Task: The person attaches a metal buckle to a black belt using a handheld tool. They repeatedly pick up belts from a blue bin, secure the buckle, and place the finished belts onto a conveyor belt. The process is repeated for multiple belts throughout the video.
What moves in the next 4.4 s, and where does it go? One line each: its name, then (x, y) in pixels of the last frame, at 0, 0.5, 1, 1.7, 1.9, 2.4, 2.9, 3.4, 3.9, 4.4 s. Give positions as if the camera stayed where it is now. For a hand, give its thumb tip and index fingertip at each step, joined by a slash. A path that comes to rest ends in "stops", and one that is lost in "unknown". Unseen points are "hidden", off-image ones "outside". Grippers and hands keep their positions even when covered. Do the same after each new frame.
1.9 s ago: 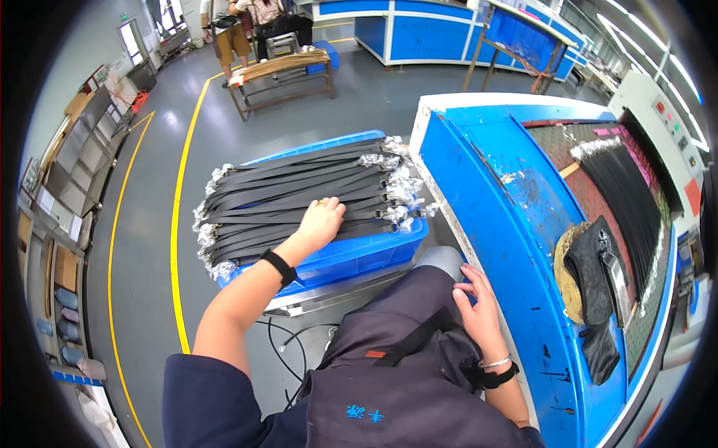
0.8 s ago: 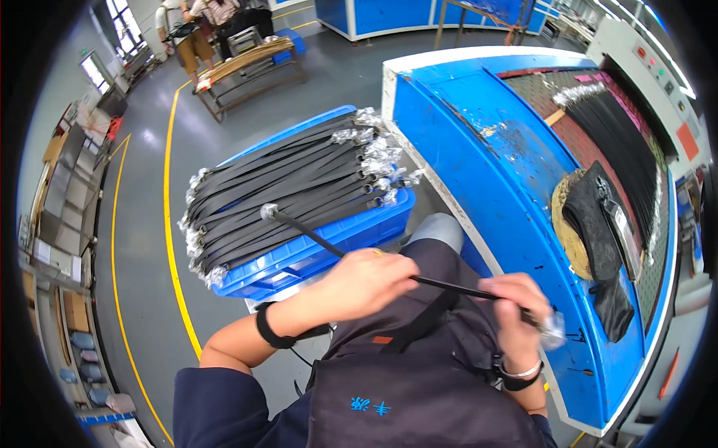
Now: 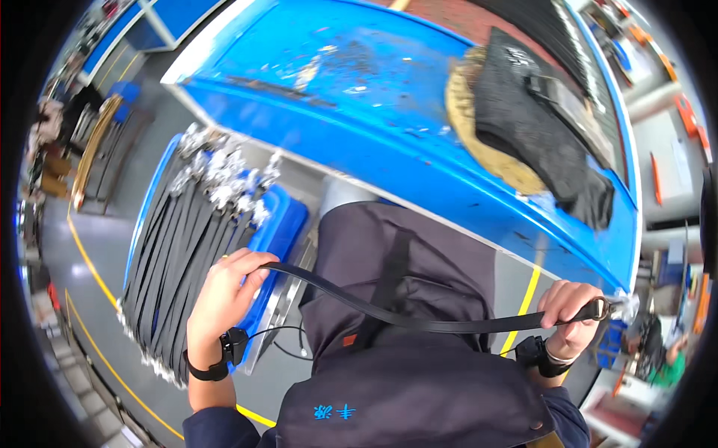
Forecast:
black leather strap with metal clasps: (409, 323) (432, 278) (454, 270) (431, 274) (417, 300) (398, 312) (456, 235) (538, 252) (564, 280) (533, 287)
clear plastic edge-paint roller tool: (574, 118) (574, 118) (574, 118) (574, 118) (574, 118) (574, 118) (574, 118) (574, 118) (574, 118) (586, 128)
left hand: (264, 275)/(268, 264) (400, 291)/(400, 281) (439, 312)/(456, 302) (422, 301)/(409, 291) (406, 327)/(398, 313) (383, 331)/(372, 321) (343, 314)/(344, 304) (426, 302)/(437, 289) (431, 293)/(447, 277) (399, 296)/(422, 281)
right hand: (569, 335)/(565, 315) (460, 287)/(457, 292) (451, 269)/(443, 292) (438, 291)/(440, 277) (434, 308)/(435, 297) (414, 315)/(422, 304) (406, 296)/(404, 283) (473, 303)/(484, 286) (610, 178)/(631, 153) (627, 169)/(625, 147)

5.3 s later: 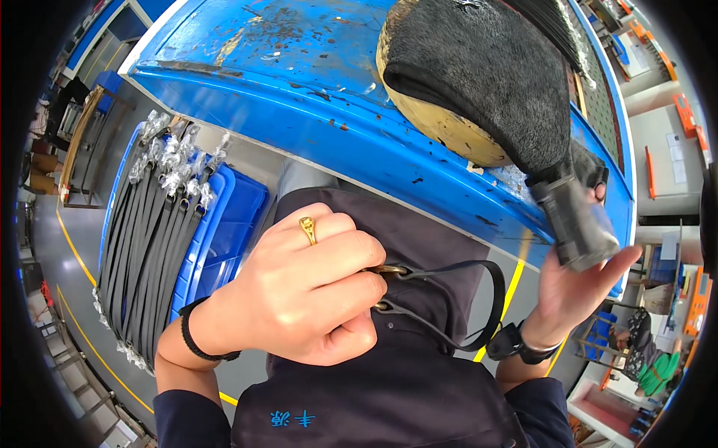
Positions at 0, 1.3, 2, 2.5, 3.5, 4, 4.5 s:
black leather strap with metal clasps: (498, 286) (394, 290) (404, 300) (504, 267) (509, 258) (517, 259) (502, 264)
clear plastic edge-paint roller tool: (574, 218) (509, 299) (511, 296) (573, 255) (557, 77) stops
left hand: (341, 303)/(369, 287) (332, 319)/(356, 302) (364, 321)/(349, 305) (337, 312)/(331, 297) (354, 303)/(357, 276) (362, 313)/(367, 291) (354, 313)/(356, 289)
right hand: (634, 253)/(599, 186) (557, 334)/(598, 246) (583, 317)/(591, 220) (641, 272)/(624, 204) (559, 224)/(559, 201) (412, 353)/(412, 309) (574, 223)/(587, 188)

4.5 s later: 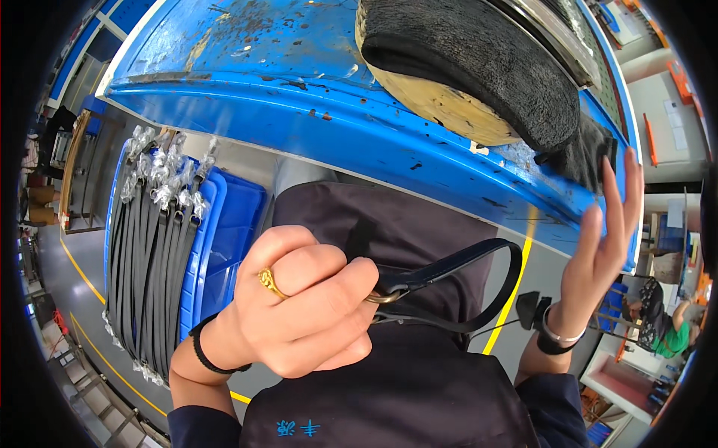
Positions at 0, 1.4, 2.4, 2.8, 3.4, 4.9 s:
black leather strap with metal clasps: (515, 255) (495, 309) (489, 293) (495, 291) (492, 290) hidden
left hand: (357, 321)/(356, 296) (293, 316)/(318, 287) (311, 331)/(314, 314) (327, 335)/(325, 320) (333, 335)/(324, 320) (84, 289)/(103, 273)
right hand: (589, 201)/(599, 161) (575, 239)/(553, 195) (594, 174)/(586, 151) (473, 381)/(433, 313) (463, 375)/(424, 310) unknown

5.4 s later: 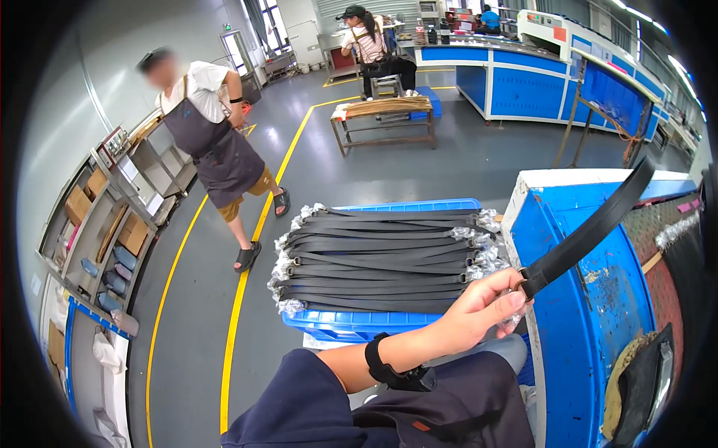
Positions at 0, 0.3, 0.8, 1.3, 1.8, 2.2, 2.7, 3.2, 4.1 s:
black leather strap with metal clasps: (615, 207) (613, 195) (652, 181) (641, 175) (675, 225) (662, 198) (662, 202) (674, 218) (687, 226)
left hand: (519, 294)/(524, 304) (521, 296)/(525, 301) (534, 298)/(542, 296) (563, 292)/(560, 293) (586, 286)/(587, 285) (593, 270)/(592, 271) (589, 279)/(593, 272) (603, 288)/(594, 284) (606, 296)/(597, 293)

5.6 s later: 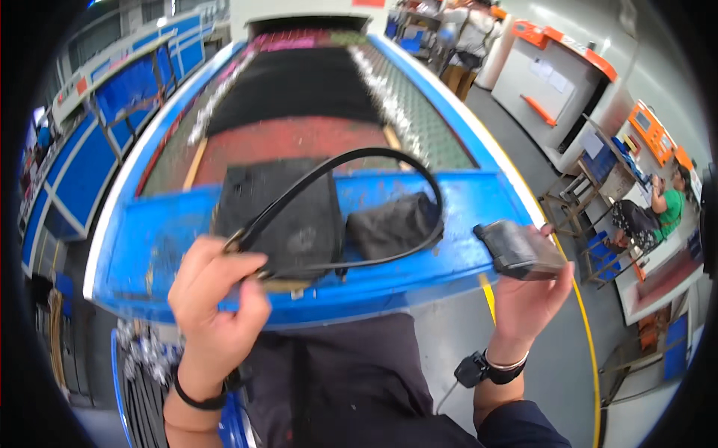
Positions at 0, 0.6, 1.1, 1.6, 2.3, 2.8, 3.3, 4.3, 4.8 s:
black leather strap with metal clasps: (415, 165) (371, 272) (344, 281) (344, 261) (357, 254) (353, 264) (337, 216) (142, 139) (196, 67)
clear plastic edge-paint roller tool: (522, 249) (435, 327) (413, 330) (437, 322) (452, 318) (412, 330) (537, 246) (300, 188) (300, 188)
left hand: (247, 282)/(252, 262) (292, 349)/(303, 333) (284, 350)/(293, 337) (278, 342)/(286, 326) (274, 344)/(288, 328) (274, 344)/(285, 327) (206, 320)/(209, 304) (118, 317)/(117, 309) (195, 316)/(176, 312)
right hand: (571, 265)/(552, 231) (524, 344)/(531, 246) (498, 347)/(516, 256) (529, 355)/(533, 263) (530, 326)/(534, 242) (500, 364)/(521, 261) (585, 286)/(565, 235) (372, 255)/(384, 228) (379, 289)/(377, 270)

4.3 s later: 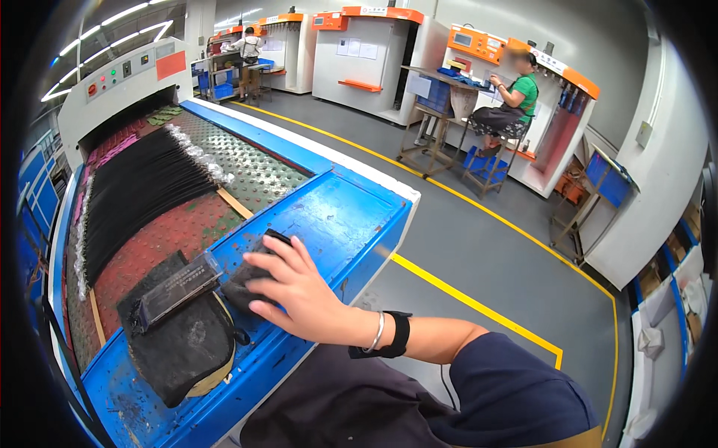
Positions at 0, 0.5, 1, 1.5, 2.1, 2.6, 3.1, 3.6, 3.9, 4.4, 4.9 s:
black leather strap with metal clasps: (54, 319) (55, 236) (152, 191) (157, 187) (156, 249) (208, 301) (203, 322) (149, 288) (174, 287) (182, 303) (187, 297)
right hand: (260, 309)/(254, 283) (278, 333)/(266, 321) (291, 420)/(260, 404) (296, 426)/(268, 410) (299, 284)/(284, 266) (322, 403)/(288, 376) (354, 415)/(304, 399) (297, 287)/(290, 279) (328, 352)/(295, 330) (305, 425)/(255, 394) (304, 418)/(253, 382)

